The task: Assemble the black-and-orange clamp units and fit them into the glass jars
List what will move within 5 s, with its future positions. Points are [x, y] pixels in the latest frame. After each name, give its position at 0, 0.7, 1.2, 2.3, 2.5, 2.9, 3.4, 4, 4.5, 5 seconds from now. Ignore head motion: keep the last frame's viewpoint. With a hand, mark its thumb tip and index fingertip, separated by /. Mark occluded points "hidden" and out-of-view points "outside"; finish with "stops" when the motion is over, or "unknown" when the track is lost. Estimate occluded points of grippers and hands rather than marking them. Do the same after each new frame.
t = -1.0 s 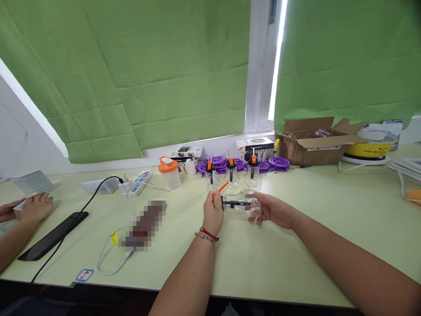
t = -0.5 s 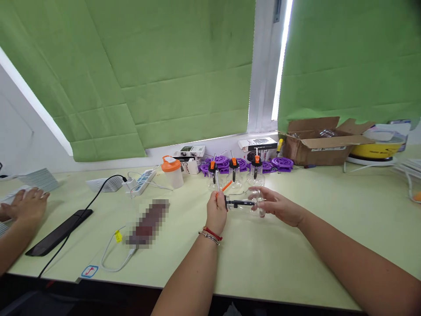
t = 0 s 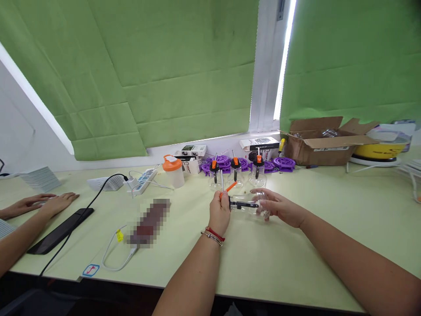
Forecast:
clear glass jar: [253, 205] [256, 201] [266, 197] [292, 177] [296, 175] stops
black pump cap with metal spout: [229, 202] [226, 202] [223, 200] [230, 203] [231, 203] [237, 200] [241, 192] [241, 196] [233, 195] [237, 198]
orange lever handle: [230, 188] [227, 186] [222, 184] [230, 189] [232, 188] [238, 191] [238, 188] [239, 191] [231, 190] hidden
black plastic pump tube: [249, 205] [245, 201] [242, 197] [249, 204] [252, 205] [252, 204] [259, 213] [257, 219] [246, 210] [243, 208]
small metal spring: hidden hidden hidden hidden hidden hidden hidden [248, 202] [240, 199] [242, 202]
left hand: [226, 192]/[227, 202] [223, 190]/[225, 199] [220, 188]/[222, 198] [230, 191]/[228, 201] [231, 190]/[230, 201] [236, 193]/[237, 195] [260, 221]/[236, 181] [265, 230]/[240, 190] [250, 214]/[234, 192] [252, 219]/[238, 197]
right hand: [260, 202]/[251, 193] [262, 193]/[253, 191] [279, 211]/[267, 186] [285, 183]/[304, 170] [273, 186]/[272, 177] [253, 203]/[255, 212] [254, 201]/[252, 213] [250, 214]/[250, 217] [247, 212]/[248, 219] [246, 216]/[253, 222]

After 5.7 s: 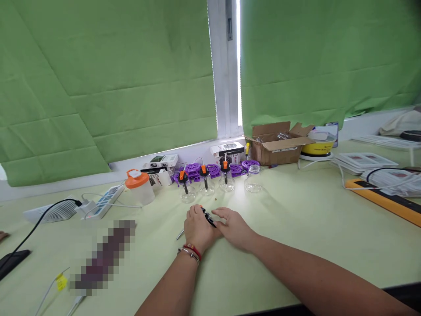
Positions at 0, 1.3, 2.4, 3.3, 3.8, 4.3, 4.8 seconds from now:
black plastic pump tube: [211, 222] [213, 219] [212, 219] [210, 220] [214, 217] [226, 204] [231, 202]
small metal spring: [213, 217] [212, 213] [223, 209] hidden hidden hidden hidden
left hand: [214, 224]/[204, 210] [219, 222]/[205, 209] [222, 224]/[204, 209] [217, 227]/[203, 209] [209, 218]/[202, 210] [195, 214]/[194, 208] [196, 215]/[195, 206]
right hand: [215, 223]/[208, 217] [217, 219]/[208, 214] [229, 213]/[220, 204] [216, 224]/[218, 231] [220, 221]/[224, 227] [231, 208]/[231, 212] [238, 202]/[235, 205]

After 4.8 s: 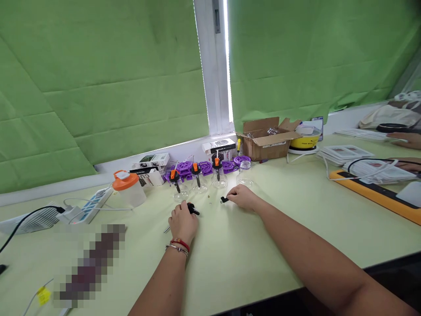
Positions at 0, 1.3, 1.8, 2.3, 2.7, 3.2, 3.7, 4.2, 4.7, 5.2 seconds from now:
black pump cap with metal spout: [190, 208] [189, 209] [189, 209] [189, 209] [189, 209] [189, 209] [188, 209] [203, 214] [196, 214] [191, 213]
orange lever handle: hidden [182, 218] [182, 218] [182, 218] [182, 218] [182, 218] [182, 213] [182, 217] [182, 222] [182, 227]
small metal spring: hidden [220, 206] [219, 200] [218, 195] [218, 194] [220, 194] [220, 197] stops
left hand: [189, 214]/[187, 206] [223, 220]/[221, 209] [222, 223]/[221, 216] [220, 227]/[221, 225] [220, 227]/[221, 227] [221, 228]/[222, 225] [188, 211]/[187, 202] [198, 219]/[204, 210] [192, 218]/[197, 218] [189, 217]/[194, 212]
right hand: [230, 199]/[228, 202] [224, 198]/[226, 199] [220, 206]/[219, 208] [220, 195]/[216, 192] [219, 195]/[214, 192] [219, 194]/[217, 190] [223, 195]/[218, 191] [203, 209]/[206, 211] [196, 221]/[193, 215] [198, 210]/[199, 213]

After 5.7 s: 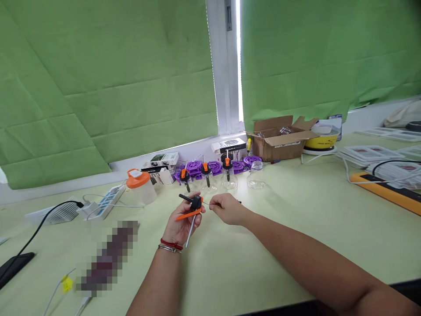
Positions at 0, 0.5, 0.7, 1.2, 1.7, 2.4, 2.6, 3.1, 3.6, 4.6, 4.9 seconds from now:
clear glass jar: [257, 176] [257, 176] [257, 176] [257, 176] [257, 176] [255, 176] [256, 175] [269, 173] stops
black pump cap with metal spout: [196, 203] [182, 203] [189, 204] [180, 200] [144, 204] [176, 209] [176, 205] stops
orange lever handle: [189, 214] [186, 211] [194, 214] [194, 210] [202, 216] [201, 203] stops
clear glass jar: [229, 180] [229, 180] [229, 180] [229, 180] [229, 180] [229, 180] [229, 180] [229, 180] [234, 174] [215, 271] [207, 262]
black-and-orange pump unit: [227, 163] [227, 163] [227, 163] [227, 163] [227, 163] [227, 163] [227, 163] [227, 163] [229, 158] [206, 229] [193, 219]
left hand: [193, 207]/[199, 198] [192, 201]/[186, 200] [198, 202]/[191, 199] [186, 197]/[181, 194] [158, 196]/[145, 194] [172, 214]/[177, 202] [167, 208]/[169, 197] [175, 199]/[174, 191] [180, 199]/[176, 188] [218, 246]/[204, 215] [199, 223]/[197, 211]
right hand: [212, 207]/[211, 213] [213, 209]/[216, 214] [199, 207]/[203, 218] [199, 207]/[196, 212] [196, 209]/[200, 206] [248, 169]/[256, 156] [250, 175]/[258, 162] [257, 172]/[275, 151] [228, 168]/[227, 153] [221, 193]/[232, 205] [219, 193]/[221, 197]

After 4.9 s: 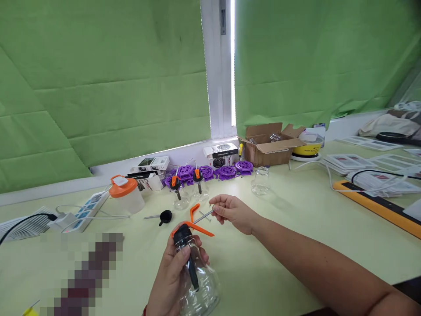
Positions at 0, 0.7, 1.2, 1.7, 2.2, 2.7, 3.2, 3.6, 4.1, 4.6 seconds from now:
clear glass jar: [199, 285] [200, 284] [191, 275] [195, 273] [220, 266] [216, 246] [223, 245] [228, 247] [251, 203] [257, 191]
black-and-orange pump unit: [184, 236] [184, 236] [178, 234] [172, 236] [187, 243] [183, 247] [185, 250] [183, 249] [168, 240] [186, 244]
small brass nozzle tip: [213, 209] [210, 211] [216, 197] [211, 195] [214, 203] stops
left hand: [190, 242]/[188, 225] [193, 242]/[188, 227] [181, 236]/[184, 233] [176, 236]/[174, 229] [191, 246]/[182, 229] [181, 234]/[184, 248] [182, 240]/[183, 242] [181, 231]/[185, 241] [165, 230]/[171, 238] [186, 234]/[186, 235]
right hand: [212, 206]/[213, 209] [209, 208]/[210, 211] [217, 199]/[216, 198] [212, 199]/[209, 200] [223, 271]/[211, 251] [218, 267]/[211, 240] [233, 237]/[217, 222] [234, 280]/[219, 247] [253, 220]/[253, 197] [253, 200]/[264, 184]

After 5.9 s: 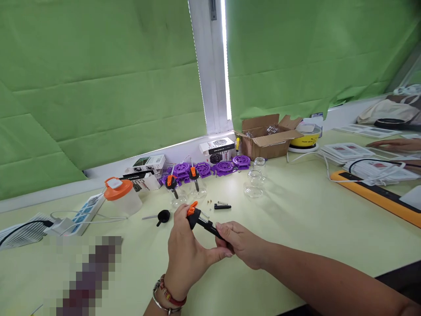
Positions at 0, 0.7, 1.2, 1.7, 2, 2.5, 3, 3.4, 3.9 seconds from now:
left hand: [223, 247]/[191, 205] [227, 249]/[193, 206] [218, 249]/[196, 207] [218, 249]/[197, 208] [217, 247]/[198, 209] [211, 236]/[197, 209] [210, 232]/[195, 210] stops
right hand: [217, 222]/[227, 248] [212, 227]/[219, 250] [208, 244]/[216, 257] [209, 241]/[215, 253] [207, 240]/[215, 250] [207, 234]/[210, 243] [210, 231]/[200, 225] stops

